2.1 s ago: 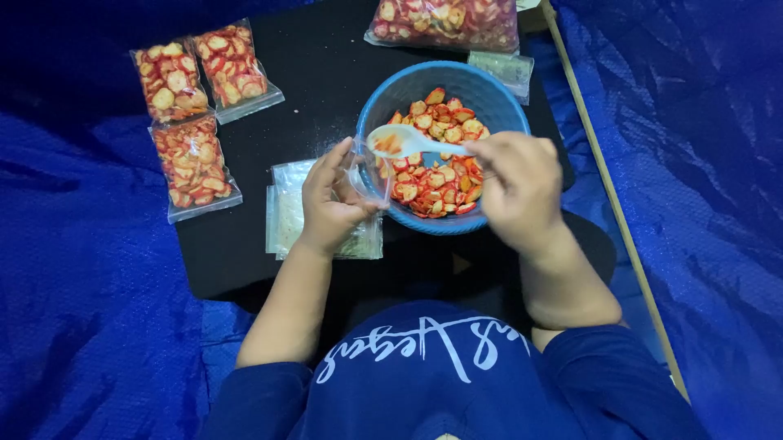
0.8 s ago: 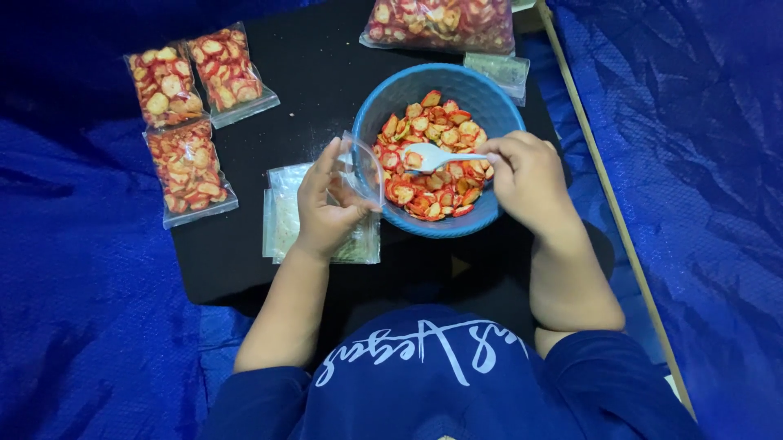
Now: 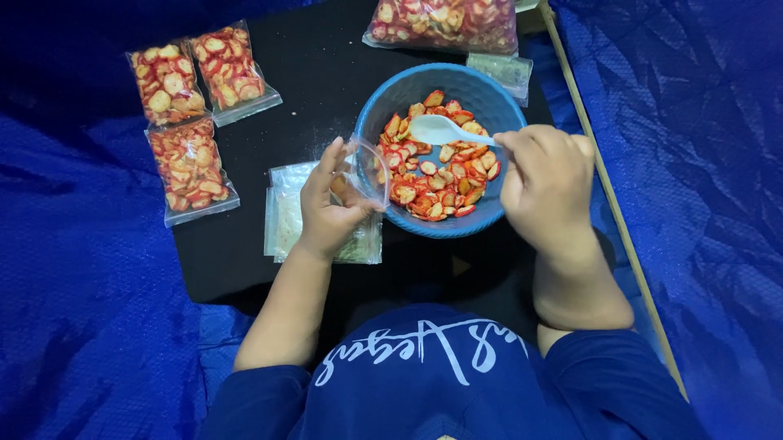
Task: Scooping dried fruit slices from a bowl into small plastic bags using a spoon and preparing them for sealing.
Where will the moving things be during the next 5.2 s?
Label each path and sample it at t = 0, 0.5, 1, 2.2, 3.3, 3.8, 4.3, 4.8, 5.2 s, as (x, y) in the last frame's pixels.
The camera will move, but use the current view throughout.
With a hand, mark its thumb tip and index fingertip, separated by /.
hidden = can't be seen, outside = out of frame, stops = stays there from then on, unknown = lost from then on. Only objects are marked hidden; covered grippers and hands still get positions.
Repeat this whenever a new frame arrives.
white plastic spoon: (462, 136) (439, 162) (464, 141) (452, 153) (507, 112) (459, 185) (491, 147) (456, 183) (442, 162)
left hand: (392, 212)/(339, 139) (390, 212)/(339, 139) (392, 211)/(340, 139) (397, 213)/(345, 140) (394, 208)/(348, 141) (393, 210)/(347, 143) (392, 209)/(343, 142) (386, 209)/(342, 144) (366, 199)/(336, 142)
right hand: (520, 149)/(492, 137) (466, 160)/(450, 156) (509, 142)/(495, 141) (489, 145)/(478, 147) (531, 103)/(525, 114) (472, 185)/(470, 185) (515, 135)/(513, 143) (475, 182)/(475, 179) (457, 163)/(458, 159)

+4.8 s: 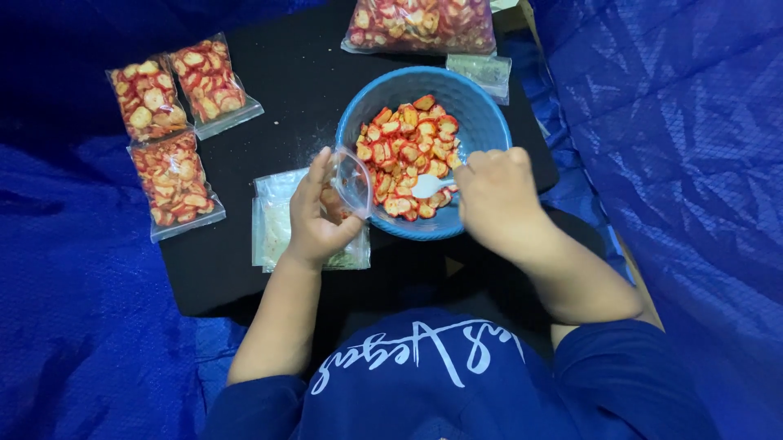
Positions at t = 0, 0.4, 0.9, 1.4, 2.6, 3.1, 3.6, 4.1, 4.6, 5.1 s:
white plastic spoon: (443, 183) (428, 163) (443, 164) (454, 147) (418, 154) (417, 152) (459, 151) (439, 175) (453, 148) (428, 139)
small clear zip bag with fruit slices: (347, 186) (344, 179) (331, 171) (351, 169) (354, 173) (355, 172) stops
left hand: (375, 212)/(328, 149) (354, 203)/(321, 148) (345, 190)/(304, 126) (362, 189)/(335, 131) (368, 189)/(342, 134) (372, 190)/(345, 131) (363, 188)/(338, 132) (363, 187)/(336, 131) (366, 187)/(339, 129) (368, 187)/(342, 128)
right hand: (462, 183)/(462, 179) (444, 163)/(445, 160) (474, 164)/(469, 162) (491, 150)/(484, 146) (452, 154)/(449, 149) (452, 153)/(447, 148) (485, 145)/(489, 149) (458, 169)/(460, 166) (485, 145)/(482, 145) (461, 144)/(460, 141)

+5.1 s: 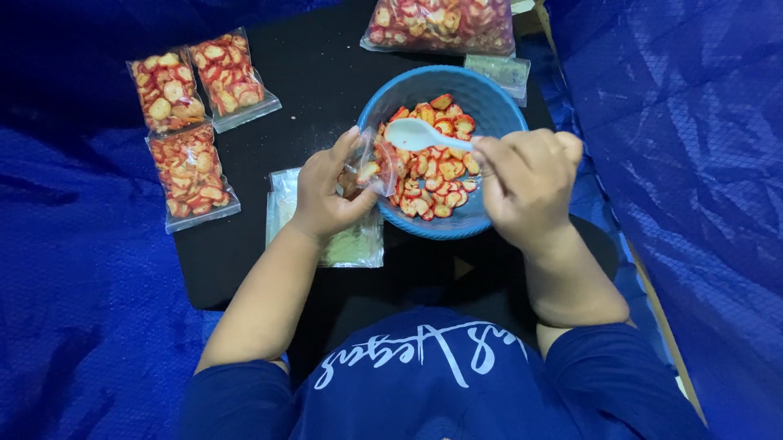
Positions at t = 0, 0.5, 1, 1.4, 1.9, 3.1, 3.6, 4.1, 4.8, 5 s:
white plastic spoon: (440, 141) (480, 194) (427, 166) (461, 141) (455, 165) (488, 164) (505, 156) (483, 167) (433, 161) (427, 153)
left hand: (379, 187)/(355, 128) (377, 187)/(353, 129) (376, 186)/(352, 129) (376, 186)/(347, 123) (381, 183)/(328, 116) (391, 208)/(364, 140) (395, 209)/(367, 142) (392, 207)/(364, 142) (395, 199)/(365, 143) (394, 200)/(365, 145)
right hand: (474, 147)/(472, 143) (506, 187)/(506, 184) (433, 167)/(442, 166) (487, 144)/(495, 150) (470, 168)/(478, 166) (504, 165)/(509, 165) (520, 158)/(529, 159) (501, 168)/(504, 167) (456, 162)/(461, 157) (454, 158)/(457, 159)

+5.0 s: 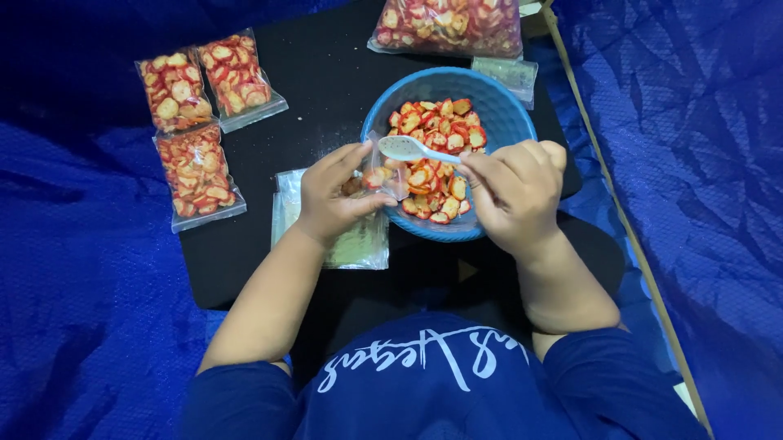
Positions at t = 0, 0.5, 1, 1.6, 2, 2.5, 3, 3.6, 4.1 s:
white plastic spoon: (432, 154) (490, 190) (477, 184) hidden hidden hidden hidden hidden (484, 182)
small clear zip bag with fruit slices: (377, 174) (324, 147) (358, 161) (445, 149) (434, 143) (428, 137) (421, 135) (418, 153) (415, 169)
left hand: (399, 200)/(370, 146) (354, 170)/(276, 102) (392, 189)/(301, 102) (448, 221)/(436, 162) (445, 220)/(423, 149) (407, 183)/(403, 133) (418, 207)/(389, 140) (419, 203)/(409, 176) (395, 205)/(392, 164)
right hand: (459, 160)/(462, 160) (506, 193)/(506, 193) (453, 232)/(460, 190) (439, 212)/(452, 169) (455, 190)/(456, 177) (462, 172)/(454, 149) (433, 203)/(444, 144) (436, 197)/(438, 161) (456, 176)/(509, 109)

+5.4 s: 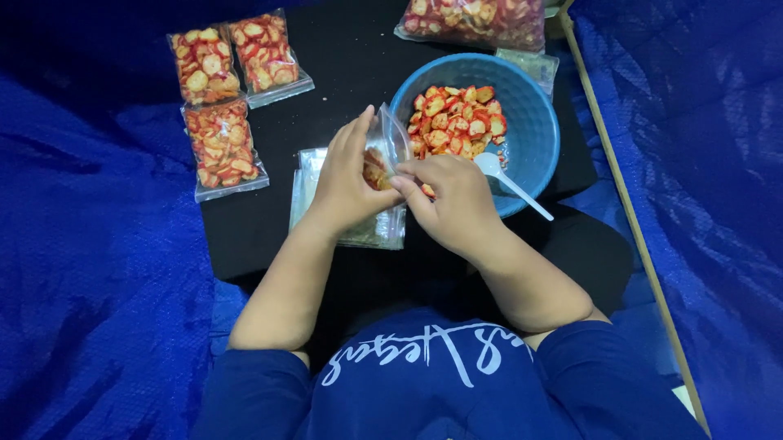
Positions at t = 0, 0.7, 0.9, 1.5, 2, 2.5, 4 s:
white plastic spoon: (511, 185) (511, 185) (523, 167) (522, 86) (515, 106) (524, 97) (550, 115)
right hand: (396, 181)/(397, 171) (526, 230)/(524, 198) (528, 205)/(524, 194) (516, 96)/(518, 91) (524, 104)/(526, 107) (558, 92)/(558, 97) (549, 105)/(553, 121)

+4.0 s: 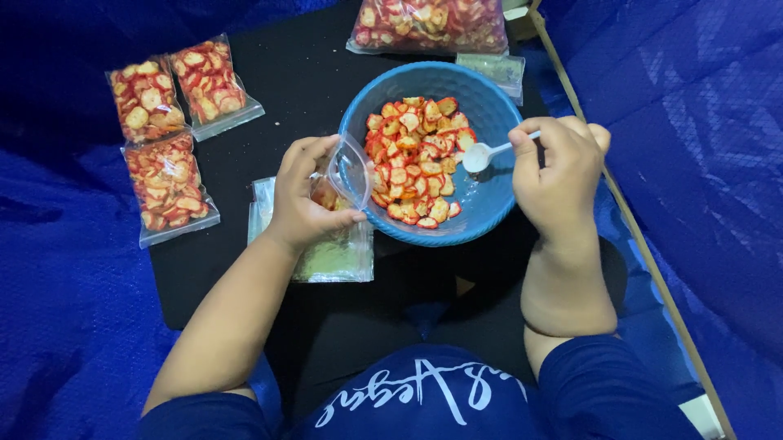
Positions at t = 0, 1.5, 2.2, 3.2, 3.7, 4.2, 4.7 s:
white plastic spoon: (502, 148) (454, 144) (485, 131) (469, 125) (469, 133) (449, 153) (475, 125)
right hand: (511, 125)/(517, 140) (489, 161)/(481, 146) (514, 135)/(504, 135) (490, 134)/(486, 128) (503, 135)/(500, 121) (484, 158)/(486, 140) (508, 135)/(506, 124)

